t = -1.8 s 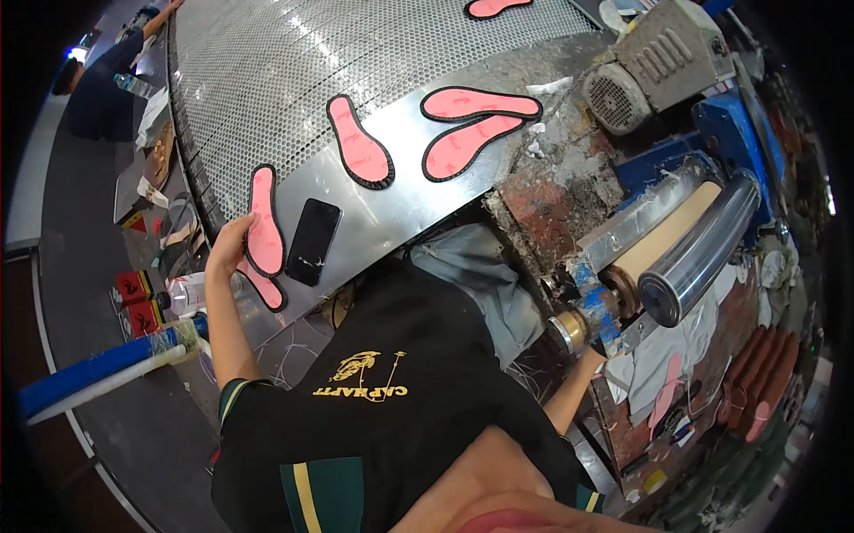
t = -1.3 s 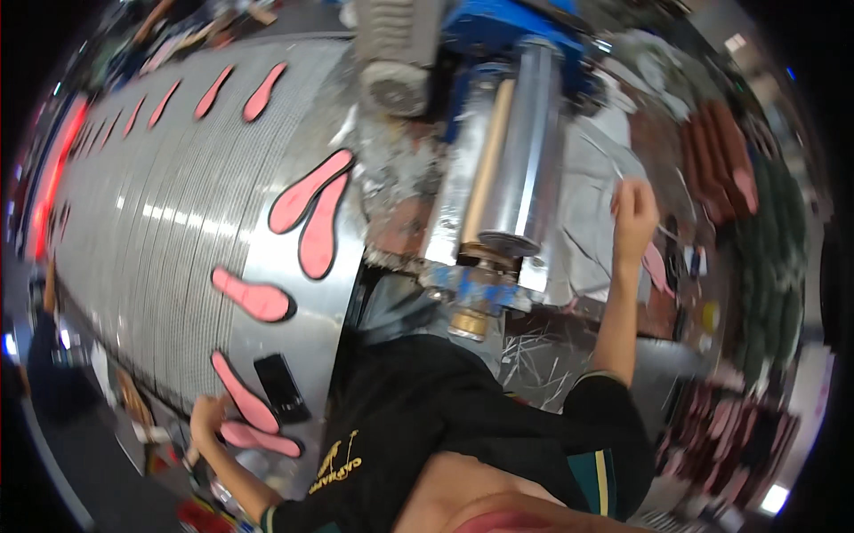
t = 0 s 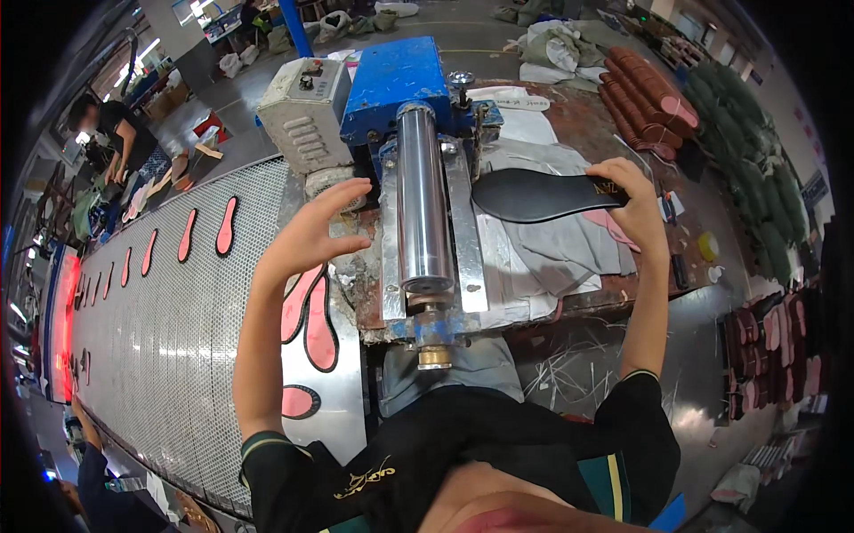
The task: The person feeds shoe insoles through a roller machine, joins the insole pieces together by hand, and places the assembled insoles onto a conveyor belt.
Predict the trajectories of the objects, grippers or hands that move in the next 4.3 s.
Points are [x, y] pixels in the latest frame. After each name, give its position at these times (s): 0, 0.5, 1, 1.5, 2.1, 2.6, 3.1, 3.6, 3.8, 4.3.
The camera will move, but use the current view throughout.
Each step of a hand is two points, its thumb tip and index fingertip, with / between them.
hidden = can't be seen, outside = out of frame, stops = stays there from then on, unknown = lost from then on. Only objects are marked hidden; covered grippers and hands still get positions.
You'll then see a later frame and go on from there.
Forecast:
pink and black insole: [547, 195] [470, 201] [371, 222] [248, 337] [252, 221] stops
pink and black insole: hidden [639, 209] [639, 209] [639, 209] [639, 209] [639, 209] [639, 209] [639, 209] [633, 209] [617, 208]
scissors: hidden [646, 217] [646, 217] [646, 217] [646, 217] [646, 217] [646, 217] [650, 229] [626, 197] [626, 208]
left hand: [363, 244]/[367, 185] [386, 253]/[398, 176] [315, 269]/[328, 208] [207, 340]/[229, 345] [237, 241]/[242, 248] [342, 322]/[349, 343] [339, 351]/[345, 363] [344, 368]/[350, 372] [347, 366]/[353, 370] [369, 343]/[371, 369]
right hand: [607, 199]/[597, 172] [532, 216]/[538, 165] [533, 268]/[533, 260] [529, 269]/[528, 262] [527, 272]/[527, 267] [529, 273]/[529, 266] [561, 238]/[559, 233] [619, 201]/[639, 195] [626, 193]/[635, 184] [617, 218]/[608, 195]

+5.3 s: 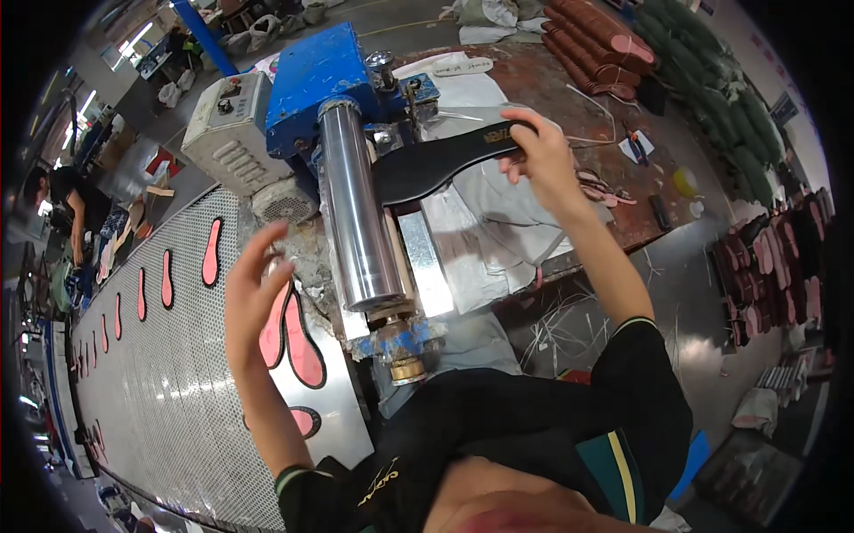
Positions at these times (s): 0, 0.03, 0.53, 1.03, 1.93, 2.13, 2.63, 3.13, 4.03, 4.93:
pink and black insole: [303, 422] [303, 422] [303, 422] [303, 422] [303, 422] [303, 422] [303, 422] [272, 422] [219, 262] [228, 265]
pink and black insole: [447, 160] [446, 160] [318, 198] [279, 336] [137, 449] stops
left hand: [291, 266]/[283, 226] [296, 258]/[288, 213] [317, 235]/[294, 179] [292, 341]/[286, 313] [171, 435]/[171, 424] [225, 398]/[228, 394] [294, 402]/[290, 402] [312, 418]/[273, 432] [233, 285]/[212, 271] [225, 299]/[222, 289]
right hand: [514, 128]/[503, 116] [509, 129]/[497, 116] [496, 240]/[491, 233] [504, 241]/[500, 239] [508, 240]/[504, 236] [513, 240]/[509, 235] [506, 249]/[504, 238] [495, 248]/[493, 250] [495, 256]/[495, 254] [491, 256]/[494, 254]

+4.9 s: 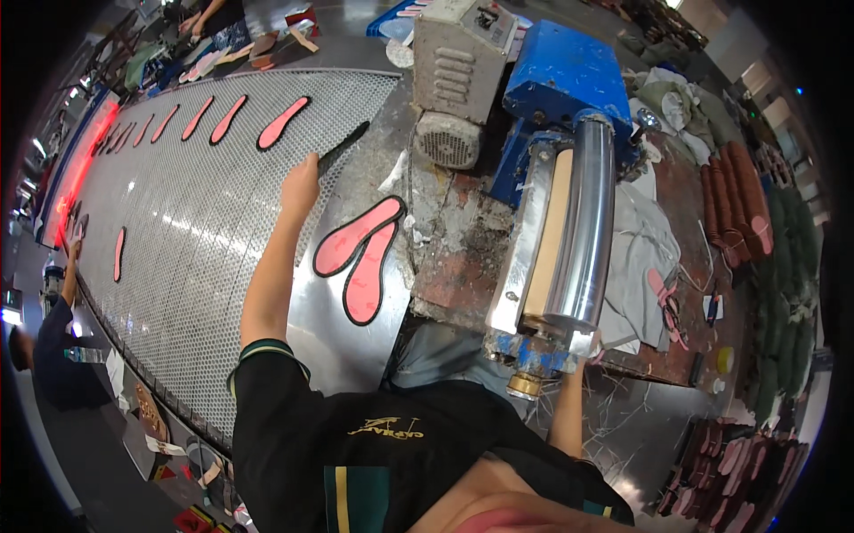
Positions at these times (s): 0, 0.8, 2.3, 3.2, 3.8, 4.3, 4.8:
pink and black insole: [340, 148] [332, 125] [290, 142] stops
left hand: [312, 176]/[317, 165] [325, 155]/[325, 154] [325, 281]/[325, 299] [326, 279]/[320, 290] [248, 339]/[282, 319] [314, 439]/[312, 361] [337, 441]/[355, 354]
right hand: [574, 313]/[577, 313] [577, 315]/[576, 316] [578, 312]/[577, 309] [576, 313]/[576, 314] [451, 406]/[445, 404] [336, 409]/[331, 395] [337, 422]/[339, 414]

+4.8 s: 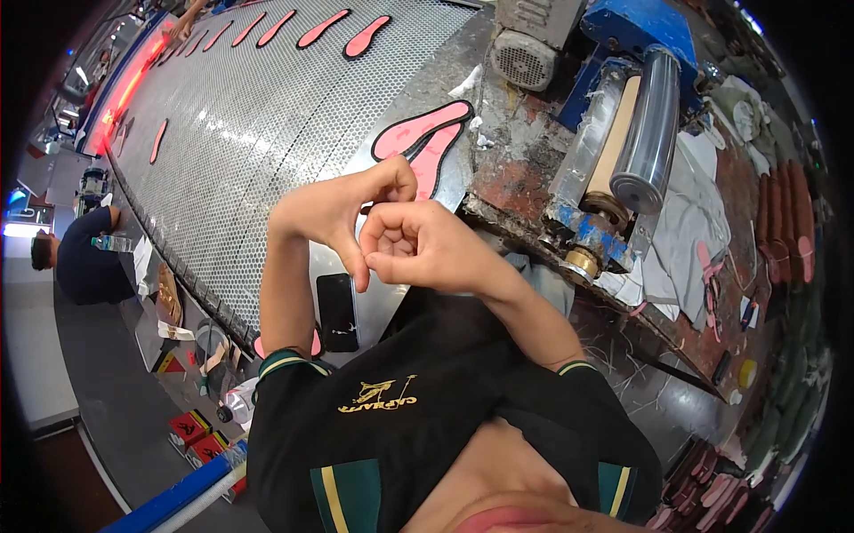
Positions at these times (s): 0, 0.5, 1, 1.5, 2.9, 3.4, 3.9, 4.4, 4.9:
pink and black insole: [420, 128] [420, 128] [420, 128] [420, 128] [419, 130] [380, 116] [384, 17] [400, 40] [369, 41]
left hand: [361, 297]/[406, 204] [369, 294]/[445, 188] [300, 220]/[414, 164] [346, 248]/[429, 168] [387, 166]/[376, 139] [358, 150]/[345, 140] [372, 50]/[356, 42] [386, 60]/[378, 50] [369, 63]/[366, 57]
right hand: [369, 266]/[372, 260] [381, 260]/[401, 253] [398, 244]/[393, 232] [378, 231]/[373, 217] [503, 311]/[512, 314] [504, 305]/[510, 308] [504, 306]/[510, 312] [508, 297]/[511, 301] [511, 299]/[513, 300]

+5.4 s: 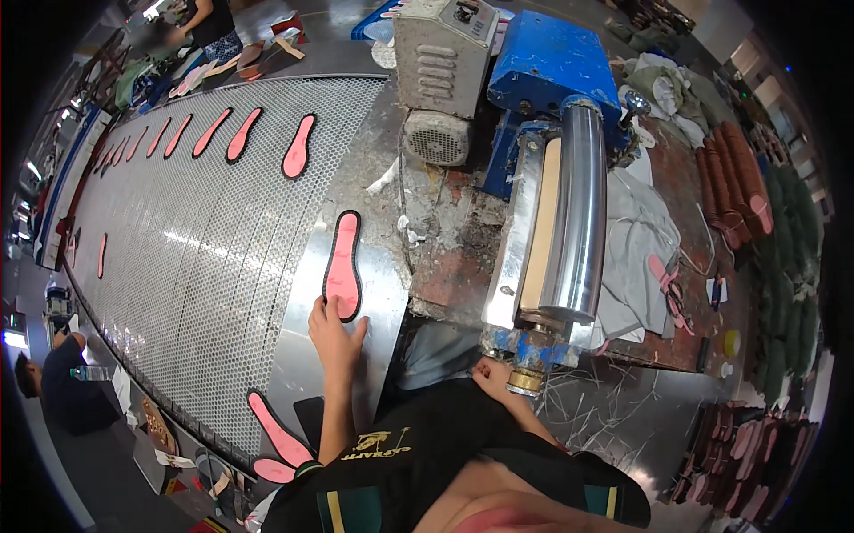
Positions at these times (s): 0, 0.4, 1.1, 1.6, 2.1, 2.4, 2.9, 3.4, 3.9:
pink and black insole: [278, 428] [278, 428] [278, 428] [278, 428] [278, 428] [278, 428] [274, 430] [282, 336] [326, 315]
pink and black insole: [276, 470] [276, 470] [276, 470] [276, 470] [276, 470] [276, 470] [276, 470] [276, 470] [286, 490]
pink and black insole: [343, 265] [339, 205] [329, 150] [351, 140] [327, 153] stops
left hand: [360, 317]/[333, 295] [343, 241]/[323, 226] [323, 174]/[321, 165] [337, 158]/[335, 153] [357, 220]/[351, 206] [342, 333]/[333, 322] [291, 429]/[266, 425] [303, 344]/[279, 337] [280, 440]/[261, 441]

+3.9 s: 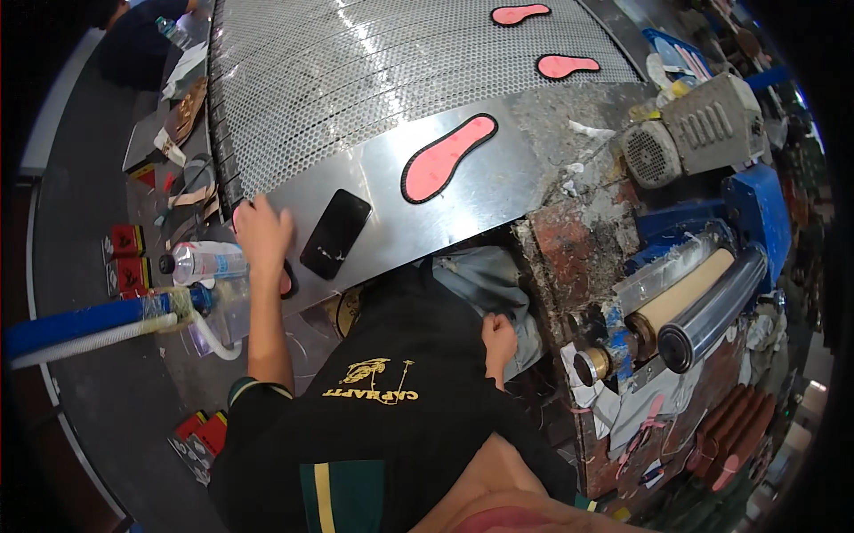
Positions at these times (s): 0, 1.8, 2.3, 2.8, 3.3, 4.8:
pink and black insole: [263, 249] [683, 362] [729, 312] [638, 141] [463, 73] [585, 81]
left hand: [286, 209]/[268, 194] [641, 243]/[685, 229] [635, 218]/[701, 224] [555, 103]/[568, 113] [423, 49]/[426, 65] [565, 79]/[564, 79]
right hand: [491, 313]/[493, 330] [683, 420]/[689, 407] [618, 389]/[611, 375] [509, 336]/[499, 338] [496, 342]/[493, 345] [497, 362]/[485, 364]

